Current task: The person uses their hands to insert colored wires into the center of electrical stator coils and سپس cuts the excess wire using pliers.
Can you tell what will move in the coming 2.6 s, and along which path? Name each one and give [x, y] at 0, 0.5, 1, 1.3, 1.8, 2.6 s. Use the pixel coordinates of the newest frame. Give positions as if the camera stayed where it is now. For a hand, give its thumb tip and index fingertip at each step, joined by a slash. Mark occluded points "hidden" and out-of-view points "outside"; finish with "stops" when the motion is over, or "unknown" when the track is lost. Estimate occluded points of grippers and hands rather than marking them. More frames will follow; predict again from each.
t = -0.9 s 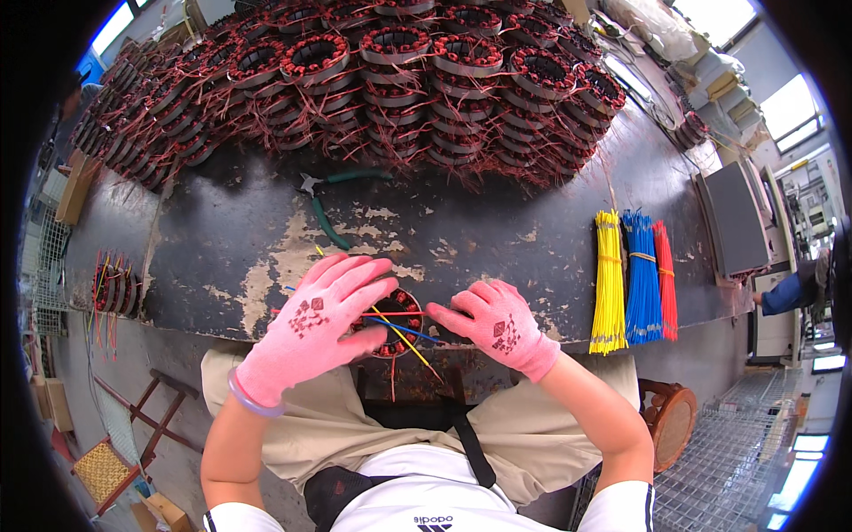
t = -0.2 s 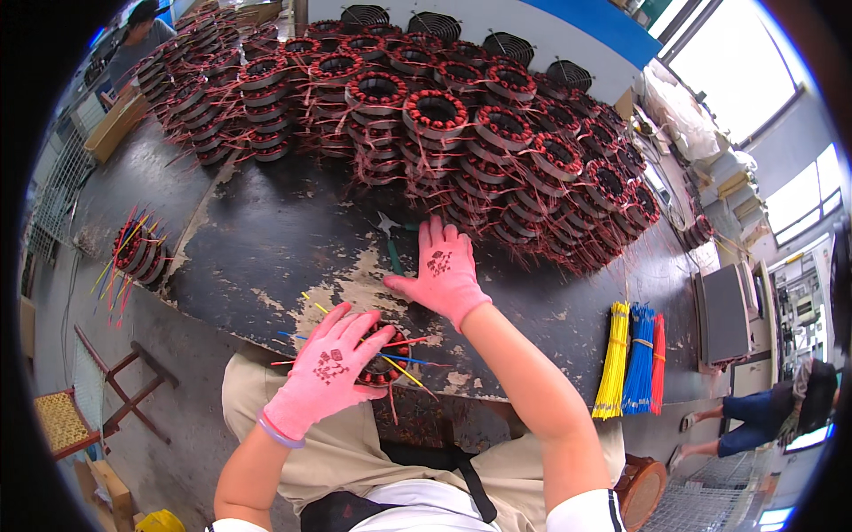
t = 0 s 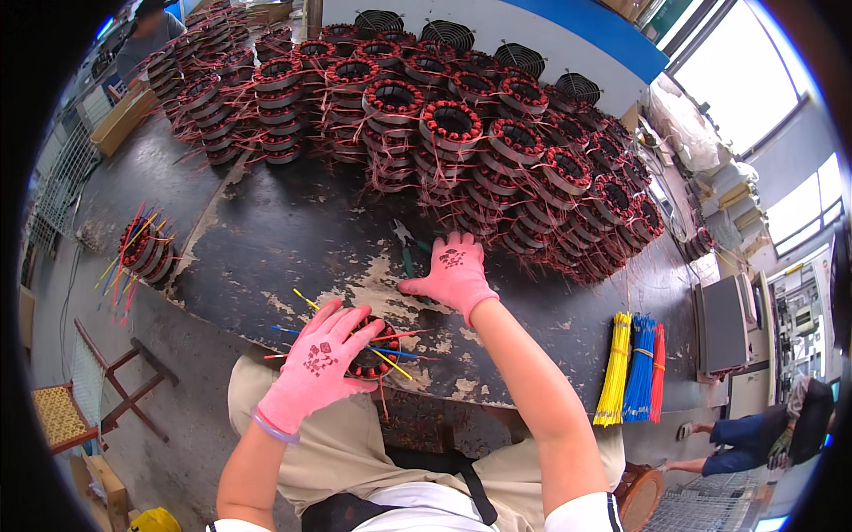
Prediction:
green-handled cutting pliers: [410, 247] [427, 288] [421, 281] [483, 292] [502, 378] [496, 362]
stator coil with colored wires: [365, 348] [363, 341] [351, 347] [363, 342] [418, 320] [419, 321]
left hand: [370, 385]/[381, 323] [364, 380]/[379, 320] [345, 387]/[369, 325] [365, 382]/[383, 319] [404, 359]/[433, 296] [405, 360]/[433, 296]
right hand: [404, 284]/[444, 241] [452, 286]/[465, 259] [413, 315]/[460, 276] [485, 304]/[482, 303] [505, 383]/[479, 392] [498, 362]/[479, 372]

